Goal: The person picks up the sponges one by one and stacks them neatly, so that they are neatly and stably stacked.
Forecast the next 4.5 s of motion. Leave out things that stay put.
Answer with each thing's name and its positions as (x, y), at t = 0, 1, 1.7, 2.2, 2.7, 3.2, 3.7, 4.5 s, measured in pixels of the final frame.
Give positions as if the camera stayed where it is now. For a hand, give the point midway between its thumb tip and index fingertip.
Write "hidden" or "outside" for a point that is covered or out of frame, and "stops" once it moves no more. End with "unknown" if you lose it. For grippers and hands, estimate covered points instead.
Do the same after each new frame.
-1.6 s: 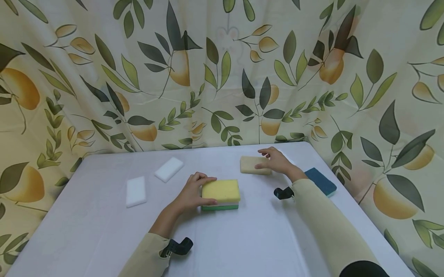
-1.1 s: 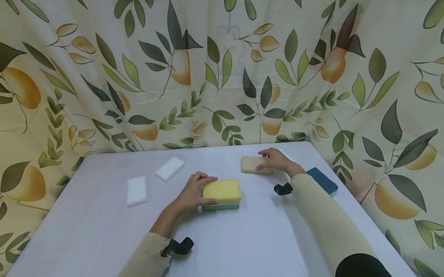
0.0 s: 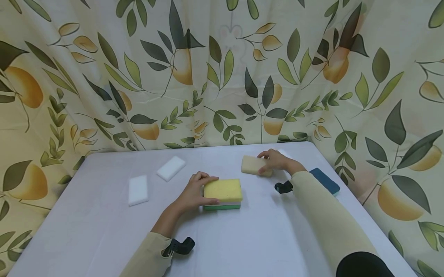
beige sponge: (257, 166) (252, 169) (249, 168) (243, 168) (241, 169) (238, 171) (235, 175) (230, 180)
right hand: (266, 164) (261, 166) (258, 166) (252, 166) (250, 168) (248, 170) (245, 175) (239, 180)

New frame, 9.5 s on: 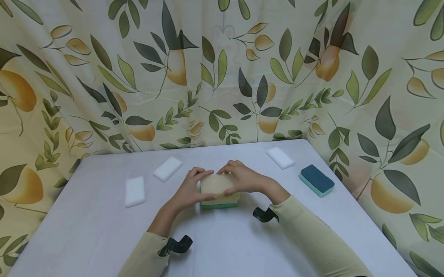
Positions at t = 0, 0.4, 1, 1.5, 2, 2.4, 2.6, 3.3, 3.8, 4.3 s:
right hand: (227, 184) (228, 184) (231, 184) (237, 182) (252, 176) (284, 169) (296, 167) (324, 173) (325, 177) (324, 178)

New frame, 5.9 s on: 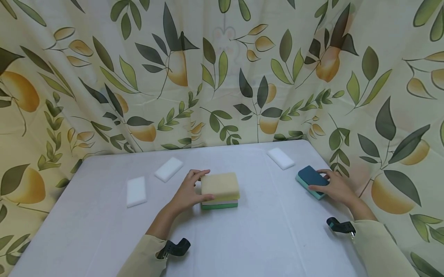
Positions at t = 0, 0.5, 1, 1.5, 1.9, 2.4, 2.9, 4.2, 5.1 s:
blue and green scouring sponge: (312, 182) (307, 179) (297, 175) (284, 171) (273, 171) (261, 170) (248, 171) (225, 175) (219, 176)
right hand: (321, 179) (315, 176) (305, 172) (291, 169) (280, 170) (267, 169) (253, 170) (232, 173) (226, 175)

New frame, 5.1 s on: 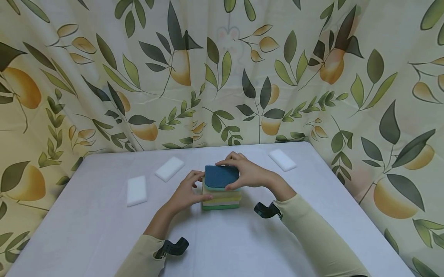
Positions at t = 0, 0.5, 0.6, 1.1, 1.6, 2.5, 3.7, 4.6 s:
left hand: (220, 184) (220, 185) (220, 184) (220, 185) (220, 184) (224, 175) stops

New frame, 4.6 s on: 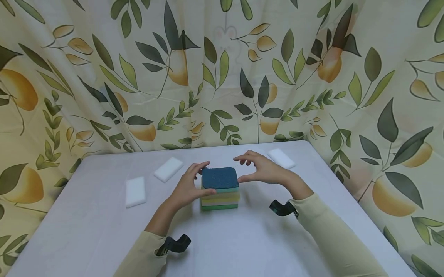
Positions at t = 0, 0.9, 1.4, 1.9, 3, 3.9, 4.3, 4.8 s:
white sponge: (281, 158) (281, 158) (281, 158) (280, 159) (278, 159) (266, 160) (260, 160) (252, 158)
right hand: (243, 170) (288, 152) (293, 158) (292, 161) (290, 162) (277, 162) (271, 160) (264, 159)

